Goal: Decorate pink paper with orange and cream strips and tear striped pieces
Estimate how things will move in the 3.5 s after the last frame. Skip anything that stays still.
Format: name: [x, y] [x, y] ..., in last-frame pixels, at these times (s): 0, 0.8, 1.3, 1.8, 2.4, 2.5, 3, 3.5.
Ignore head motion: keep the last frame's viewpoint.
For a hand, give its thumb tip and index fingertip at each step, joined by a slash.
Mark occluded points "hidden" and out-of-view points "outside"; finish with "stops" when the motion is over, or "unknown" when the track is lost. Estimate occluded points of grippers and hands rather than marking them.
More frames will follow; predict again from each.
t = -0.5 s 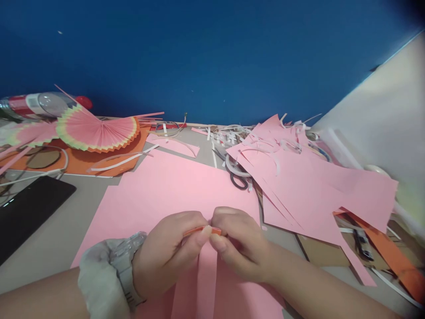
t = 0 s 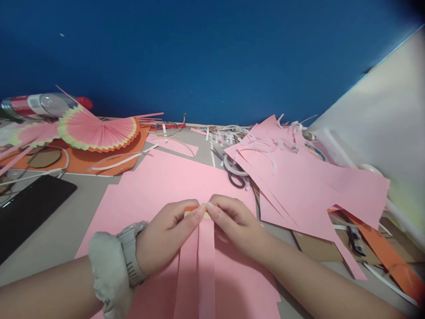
folded pink paper with orange and cream strips: [197, 262] [198, 263] [198, 259] [198, 259] [189, 262] [188, 261] [191, 259] [191, 259]
left hand: [205, 206]/[195, 229] [212, 218]/[219, 236] [206, 207]/[224, 212] [204, 204]/[224, 211] [195, 196]/[186, 218] [196, 195]/[187, 219] [202, 201]/[199, 223] [204, 205]/[207, 221]
right hand: [207, 205]/[214, 225] [208, 200]/[218, 220] [204, 207]/[215, 225] [202, 207]/[212, 225] [193, 223]/[211, 233] [193, 222]/[211, 233] [199, 212]/[211, 228] [199, 216]/[214, 227]

